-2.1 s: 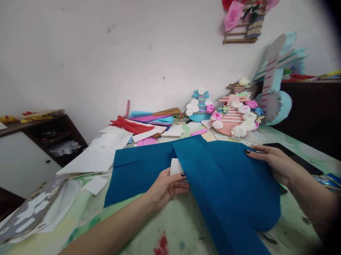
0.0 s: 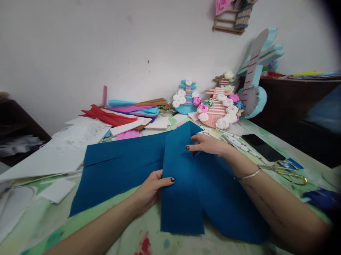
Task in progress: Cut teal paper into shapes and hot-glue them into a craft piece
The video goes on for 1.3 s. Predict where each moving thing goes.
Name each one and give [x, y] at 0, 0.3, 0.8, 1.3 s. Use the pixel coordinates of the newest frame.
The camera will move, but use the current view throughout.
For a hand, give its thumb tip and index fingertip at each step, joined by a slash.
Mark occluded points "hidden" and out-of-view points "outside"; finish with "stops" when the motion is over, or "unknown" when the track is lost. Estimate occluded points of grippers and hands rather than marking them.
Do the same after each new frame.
left hand: [178, 178]/[182, 174] [179, 180]/[182, 176] [170, 178]/[163, 176] [171, 180]/[163, 176]
right hand: [185, 147]/[191, 146] [187, 145]/[193, 144] [199, 168]/[194, 163] [197, 160]/[193, 161]

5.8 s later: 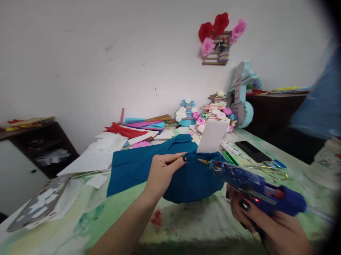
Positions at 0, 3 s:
left hand: [188, 158]/[188, 153] [187, 166]/[193, 158]

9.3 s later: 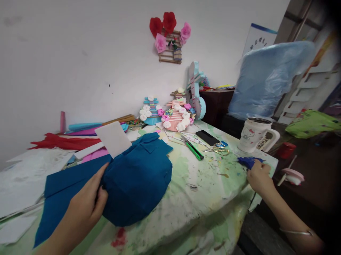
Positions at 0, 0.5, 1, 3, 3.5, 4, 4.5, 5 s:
teal paper-covered round fan shape with white handle: [136, 181] [138, 192] [162, 188] hidden hidden [189, 166] [190, 176] [195, 171]
long teal paper strip: [145, 141] [145, 141] [145, 141] [145, 141] [145, 141] [116, 166] [120, 164] [124, 170]
left hand: [104, 186]/[108, 162] [108, 185]/[110, 173] [125, 187]/[128, 174] [101, 226]/[101, 230] [101, 193]/[108, 186] [97, 188]/[105, 185] [100, 181]/[94, 170] [113, 195]/[112, 178]

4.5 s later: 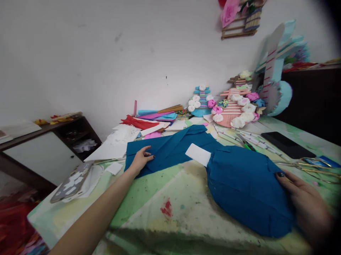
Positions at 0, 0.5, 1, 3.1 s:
teal paper-covered round fan shape with white handle: [248, 188] [260, 185] [269, 161] [209, 135]
long teal paper strip: [172, 148] [179, 155] [173, 166] [164, 108]
left hand: [155, 157]/[152, 146] [166, 172]/[165, 157] [172, 207]/[176, 189] outside
right hand: [272, 176]/[273, 169] [277, 175]/[270, 167] [289, 189]/[276, 169] [233, 141]/[230, 139]

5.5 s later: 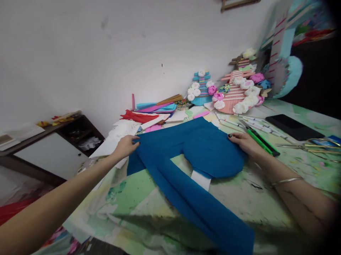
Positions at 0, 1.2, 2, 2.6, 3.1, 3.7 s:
long teal paper strip: [186, 195] [202, 196] [190, 188] [198, 198] [201, 208] [183, 200]
left hand: [141, 143]/[143, 140] [212, 183]/[210, 184] [199, 176]/[203, 180] [199, 194]/[210, 194] [211, 197]/[210, 186] [168, 188]/[165, 173]
right hand: [227, 137]/[229, 134] [252, 186]/[251, 182] [251, 169]/[248, 167] [264, 185]/[257, 168] [258, 188]/[258, 190] [239, 198]/[239, 178]

